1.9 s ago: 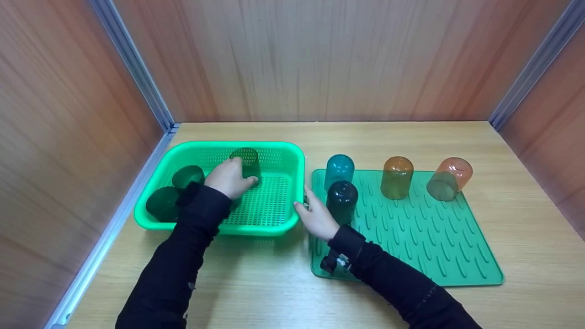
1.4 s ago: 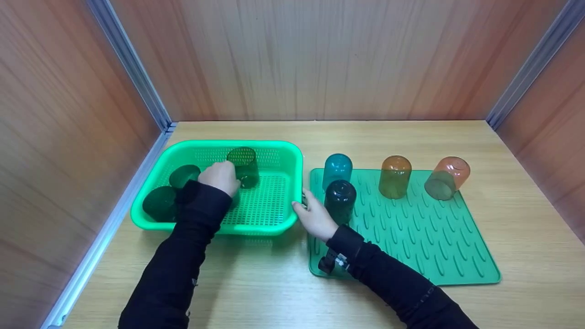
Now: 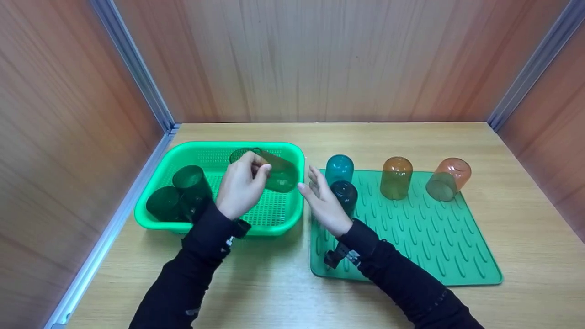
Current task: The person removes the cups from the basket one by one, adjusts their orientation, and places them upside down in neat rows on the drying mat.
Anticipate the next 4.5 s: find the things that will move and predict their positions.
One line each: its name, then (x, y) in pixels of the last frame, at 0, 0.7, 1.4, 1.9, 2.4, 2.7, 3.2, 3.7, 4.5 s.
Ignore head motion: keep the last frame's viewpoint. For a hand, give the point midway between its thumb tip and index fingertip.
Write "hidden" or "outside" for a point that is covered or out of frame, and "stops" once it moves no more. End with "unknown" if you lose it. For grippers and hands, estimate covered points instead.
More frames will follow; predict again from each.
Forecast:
amber translucent cup: (276, 172) (322, 180) (367, 181) (396, 185) (399, 201) stops
left hand: (265, 167) (303, 180) (333, 214) (328, 251) (330, 260) (330, 260) (330, 261) (330, 261) (334, 236)
right hand: (301, 174) (332, 167) (373, 168) (397, 170) (392, 186) (389, 190) (386, 190) (382, 190) (390, 169)

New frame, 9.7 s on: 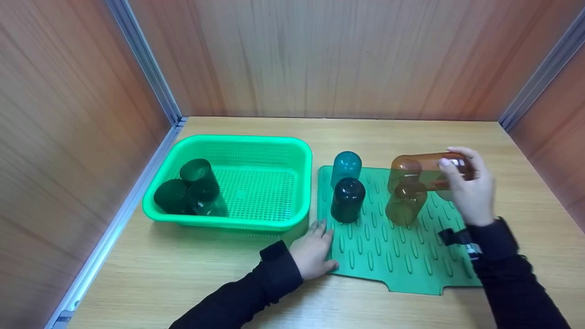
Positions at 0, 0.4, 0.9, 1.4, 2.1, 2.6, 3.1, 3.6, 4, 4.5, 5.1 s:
amber translucent cup: (439, 171) (458, 177) (463, 194) (463, 209) (463, 208) (469, 207) stops
clear pinkish-grey cup: (207, 199) (207, 199) (207, 199) (207, 199) (207, 199) (207, 199) (207, 199) (207, 199) (207, 199) (215, 201) (247, 186)
left hand: (331, 246) (331, 249) (332, 249) (332, 249) (332, 249) (333, 228) (295, 199) (245, 180) (219, 192) (211, 195) (241, 182)
right hand: (439, 155) (457, 162) (459, 180) (454, 194) (458, 177) (427, 158) (355, 161) (310, 182) (298, 193) (296, 196) (296, 198)

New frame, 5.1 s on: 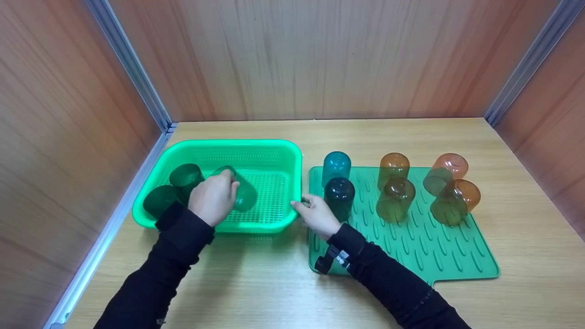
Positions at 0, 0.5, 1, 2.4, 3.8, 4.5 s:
clear pinkish-grey cup: (234, 189) (266, 173) (301, 186) (353, 202) (339, 236) (339, 240)
left hand: (231, 186) (257, 179) (288, 193) (319, 256) (314, 258) (313, 244)
right hand: (287, 199) (296, 181) (307, 173) (343, 191) (317, 231) (314, 209)

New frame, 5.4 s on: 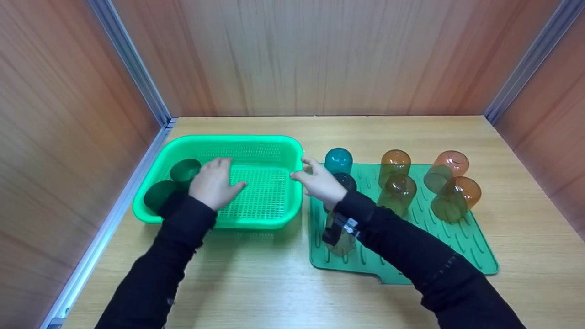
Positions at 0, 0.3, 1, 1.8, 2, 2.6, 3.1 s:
dark smoky cup: (186, 175) (189, 177) (195, 183) (223, 168) (237, 159) (280, 152) (306, 161)
left hand: (233, 171) (212, 164) (196, 172) (214, 159) (229, 153) (263, 152) (286, 164)
right hand: (293, 165) (286, 177) (289, 185) (289, 184) (290, 183) (305, 134) (312, 145)

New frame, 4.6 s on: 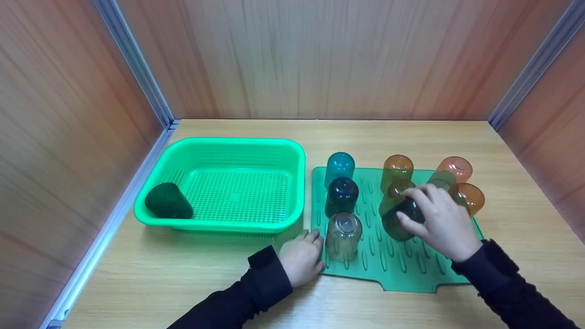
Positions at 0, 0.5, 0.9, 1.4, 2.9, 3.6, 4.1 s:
dark smoky cup: (405, 218) (402, 238) (401, 237) (401, 237) (407, 228) stops
dark smoky cup: (168, 201) (168, 201) (168, 201) (168, 201) hidden (181, 207) (181, 205)
left hand: (318, 250) (319, 251) (319, 252) (319, 246) (199, 177) (177, 190) (180, 204)
right hand: (398, 204) (388, 223) (387, 225) (386, 225) (293, 172) (291, 189) (292, 188)

